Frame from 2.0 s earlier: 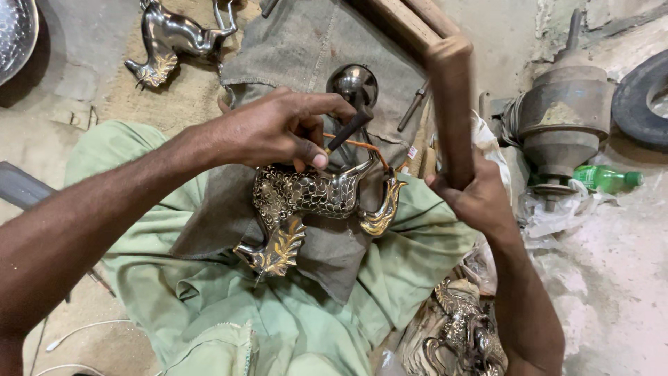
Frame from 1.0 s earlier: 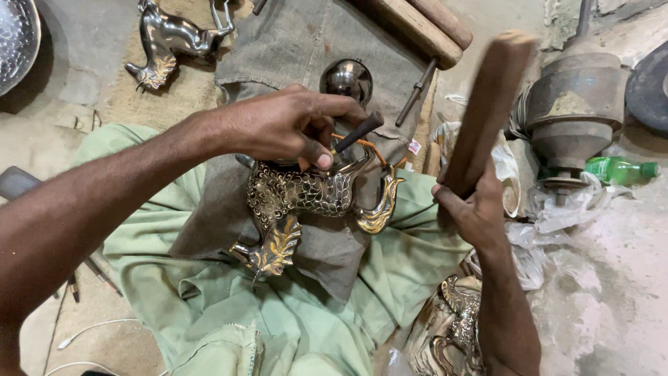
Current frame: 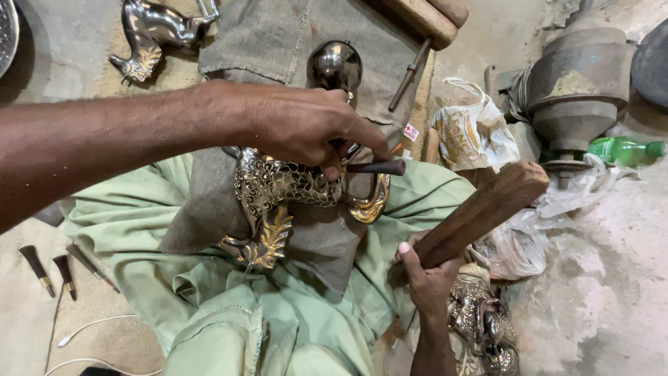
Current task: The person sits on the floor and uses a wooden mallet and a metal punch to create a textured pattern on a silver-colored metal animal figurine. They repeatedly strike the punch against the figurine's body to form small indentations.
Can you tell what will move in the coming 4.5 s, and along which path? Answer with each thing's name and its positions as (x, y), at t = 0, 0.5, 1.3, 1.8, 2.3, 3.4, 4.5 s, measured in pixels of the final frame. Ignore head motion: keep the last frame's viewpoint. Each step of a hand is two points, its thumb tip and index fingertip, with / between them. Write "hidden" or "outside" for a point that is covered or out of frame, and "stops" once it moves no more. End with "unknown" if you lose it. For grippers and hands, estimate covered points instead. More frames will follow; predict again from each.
wooden mallet stick: (472, 221) (417, 221) (421, 213) (459, 226) (478, 235) (435, 228) (442, 239)
dark metal punch: (374, 167) (371, 179) (379, 175) (380, 171) (381, 167) (382, 168) (360, 161)
left hand: (347, 176)/(395, 164) (335, 181)/(384, 169) (339, 186)/(395, 163) (338, 186)/(396, 161) (341, 184)/(395, 158) (344, 183)/(400, 160) (329, 192)/(369, 146)
right hand: (401, 246)/(424, 233) (397, 250)/(420, 241) (391, 250)/(416, 233) (404, 251)/(429, 237) (402, 251)/(423, 239) (405, 257)/(426, 247) (399, 278)/(426, 263)

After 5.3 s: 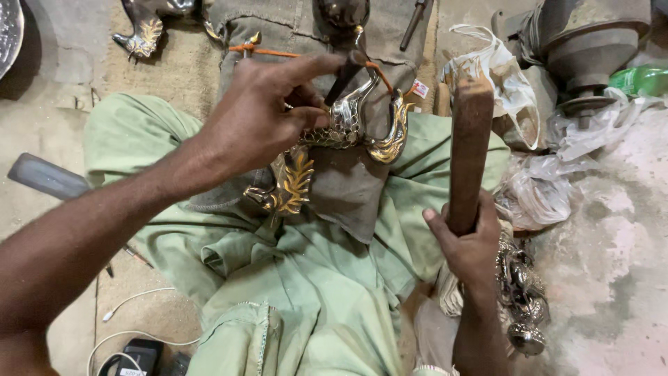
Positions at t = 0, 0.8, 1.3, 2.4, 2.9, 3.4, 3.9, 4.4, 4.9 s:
wooden mallet stick: (469, 157) (462, 22) (411, 61) (470, 34) (398, 74) (394, 52) (409, 11) outside outside
dark metal punch: (343, 79) (311, 78) (315, 80) (328, 85) (326, 88) (319, 76) (319, 60) (316, 61) (326, 59)
left hand: (323, 114)/(343, 62) (295, 114)/(309, 57) (305, 114)/(314, 56) (311, 113)/(328, 60) (310, 114)/(337, 60) (308, 107)/(328, 51) (312, 98)/(319, 42) (308, 104)/(318, 45) (312, 98)/(324, 43)
right hand: (432, 212)/(461, 191) (460, 96)/(470, 66) (458, 103)/(468, 74) (461, 119)/(467, 90) (452, 118)/(461, 87) (435, 103)/(451, 71) (436, 79)/(462, 36) (475, 60)/(478, 21) (463, 63)/(476, 21)

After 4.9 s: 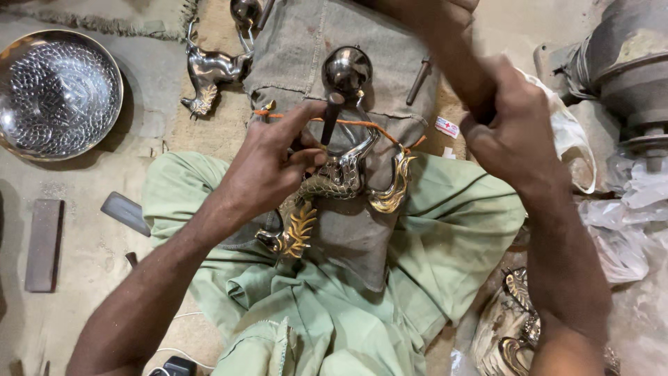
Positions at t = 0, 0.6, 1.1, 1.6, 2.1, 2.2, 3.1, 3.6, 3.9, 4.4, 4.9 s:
wooden mallet stick: (447, 50) (467, 57) (414, 100) (432, 97) (418, 124) (432, 140) (526, 238) (442, 201) (497, 200) (550, 212) (529, 215)
dark metal punch: (331, 119) (331, 116) (333, 120) (336, 119) (338, 126) (337, 124) (376, 188) (366, 168) (368, 169) (369, 171) (371, 173)
left hand: (320, 152)/(328, 107) (315, 147)/(331, 103) (318, 149)/(328, 105) (318, 151)/(333, 104) (323, 154)/(338, 111) (324, 154)/(341, 112) (339, 185)/(383, 179) (331, 179)/(386, 155) stops
right hand: (471, 113)/(478, 75) (476, 126)/(480, 91) (480, 136)/(475, 102) (478, 148)/(477, 106) (480, 174)/(478, 126) (476, 186)/(482, 140) (445, 255)/(473, 241) (438, 243)/(468, 209) (456, 238)/(485, 221) (458, 245)/(499, 217) (458, 246)/(485, 229)

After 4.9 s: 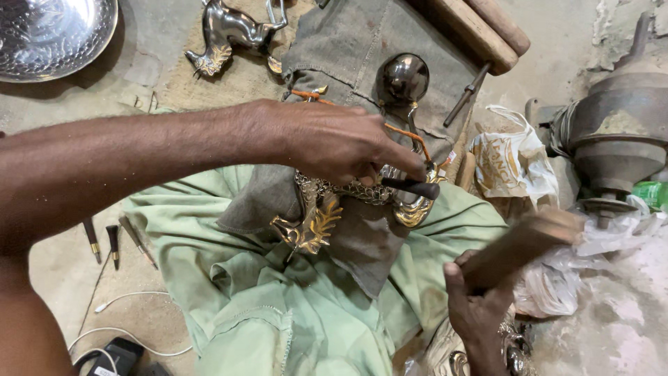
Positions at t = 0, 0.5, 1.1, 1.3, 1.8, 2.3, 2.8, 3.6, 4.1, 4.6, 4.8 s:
wooden mallet stick: (517, 251) (461, 238) (503, 254) (515, 261) (468, 243) (505, 236) (473, 119) (341, 140) (330, 147) (307, 140) (284, 126)
dark metal punch: (408, 187) (409, 189) (410, 192) (410, 192) (411, 191) (347, 118) (296, 157) (306, 180) hidden hidden hidden
left hand: (367, 184)/(427, 176) (370, 186)/(424, 180) (369, 182)/(429, 184) (370, 181)/(430, 186) (371, 184)/(427, 184) (345, 163)/(355, 103) (322, 190)/(303, 143) (321, 189)/(319, 172) (319, 186)/(316, 168) (322, 183)/(317, 153) (322, 183)/(316, 159)
right hand: (448, 267)/(475, 256) (446, 273)/(490, 257) (445, 272)/(472, 262) (445, 271)/(472, 262) (447, 267)/(474, 256) (473, 230)/(495, 220) (434, 187)/(479, 146) (452, 153)/(447, 116) (458, 149)/(454, 109) (437, 150)/(437, 113) (444, 147)/(441, 109)

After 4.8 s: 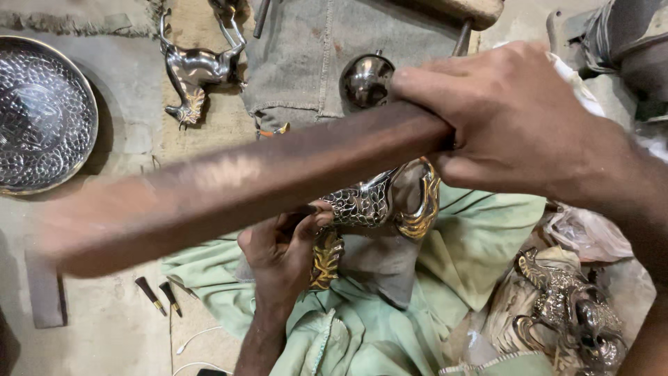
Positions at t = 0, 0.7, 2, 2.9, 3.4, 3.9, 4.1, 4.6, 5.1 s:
wooden mallet stick: (245, 188) (226, 156) (405, 120) (357, 111) (383, 67) (355, 114) (356, 123) (362, 113) (366, 104)
dark metal punch: hidden (300, 208) (310, 162) (309, 162) (310, 158) (311, 159) (314, 164) (314, 155) (319, 154)
left hand: (314, 212)/(299, 193) (318, 216)/(309, 202) (322, 194)/(321, 142) (319, 193)/(315, 141) (319, 194)/(312, 138) (319, 191)/(318, 137) stops
right hand: (423, 149)/(405, 112) (438, 145)/(409, 113) (449, 172)/(469, 130) (462, 154)/(453, 108) (443, 137)/(443, 97) (461, 147)/(454, 107) (465, 151)/(456, 106) (446, 153)/(456, 117) (449, 161)/(457, 115)

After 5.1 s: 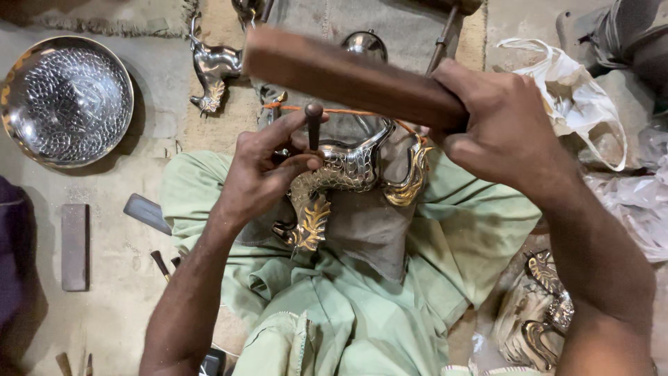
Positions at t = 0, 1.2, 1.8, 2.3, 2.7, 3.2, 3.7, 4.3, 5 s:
wooden mallet stick: (355, 79) (441, 91) (478, 65) (490, 55) (470, 83) (515, 51) (482, 78) (484, 124) (613, 115)
dark metal punch: (314, 127) (342, 125) (347, 118) (346, 114) (346, 113) (345, 114) (349, 116) (348, 106) (372, 135)
left hand: (317, 161)/(318, 110) (327, 156)/(346, 102) (333, 153)/(352, 99) (332, 150)/(350, 95) (334, 146)/(351, 95) (333, 149)/(352, 97) (334, 150)/(353, 98) (335, 151)/(361, 96) (343, 163)/(389, 119)
right hand: (432, 133)/(437, 88) (492, 116)/(510, 85) (477, 138)/(516, 92) (490, 137)/(522, 85) (491, 142)/(516, 93) (484, 154)/(515, 108) (482, 161)/(509, 113) (484, 185)/(518, 134) (503, 200)/(545, 162)

